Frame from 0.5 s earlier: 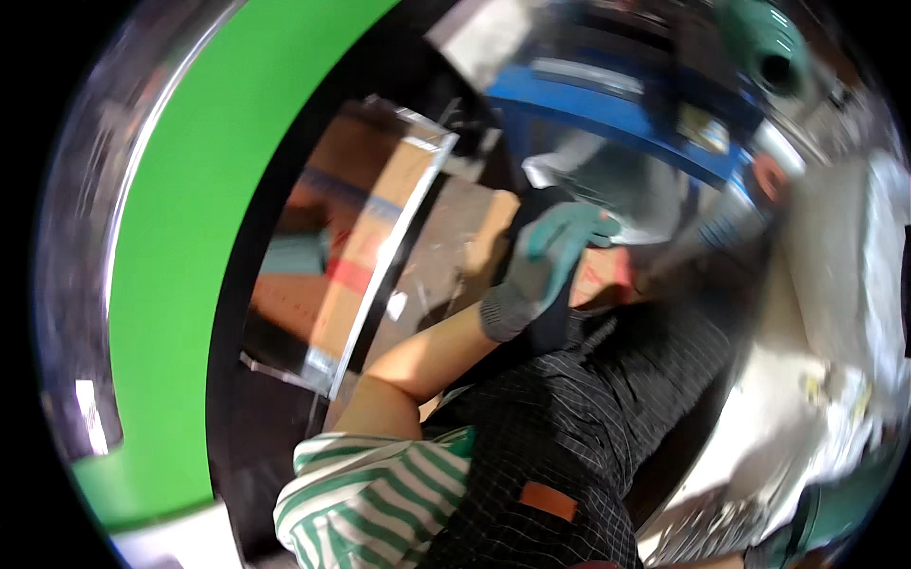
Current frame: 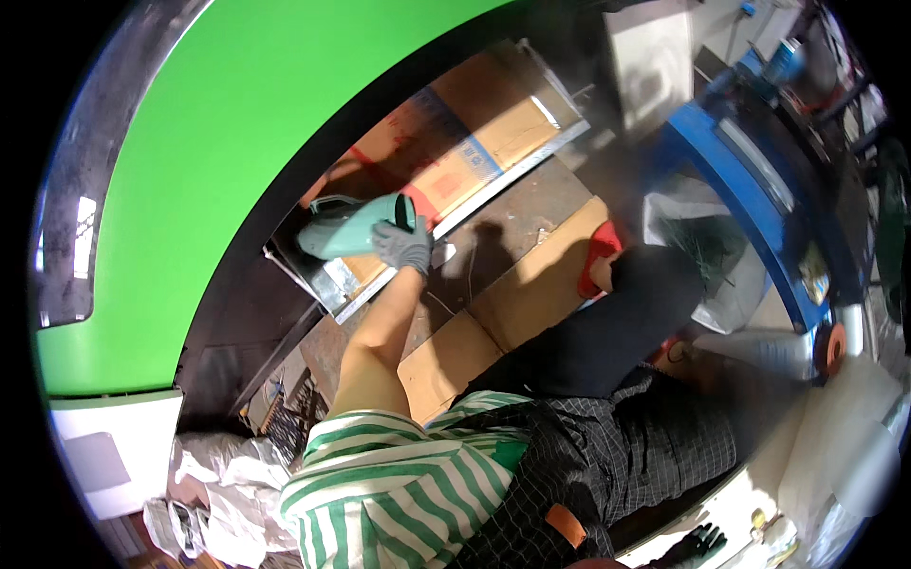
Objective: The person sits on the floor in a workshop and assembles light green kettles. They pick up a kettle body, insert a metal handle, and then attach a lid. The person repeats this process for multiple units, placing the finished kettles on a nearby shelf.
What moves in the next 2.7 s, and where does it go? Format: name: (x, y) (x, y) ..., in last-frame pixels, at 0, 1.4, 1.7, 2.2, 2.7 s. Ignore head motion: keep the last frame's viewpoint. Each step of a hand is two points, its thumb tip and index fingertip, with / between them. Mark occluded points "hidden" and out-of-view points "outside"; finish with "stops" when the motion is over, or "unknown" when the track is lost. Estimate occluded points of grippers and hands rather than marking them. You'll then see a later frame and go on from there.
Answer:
light green kettle body: (353, 228) (781, 510) (716, 473) (690, 428) (674, 418)
left hand: (426, 216)/(384, 224) (662, 433)/(709, 384) (649, 471)/(703, 457) (651, 452)/(676, 437) (642, 450)/(663, 435)
right hand: (723, 534)/(727, 529) (754, 504)/(783, 487) (662, 448)/(716, 432) (660, 422)/(718, 406) (660, 422)/(704, 404)

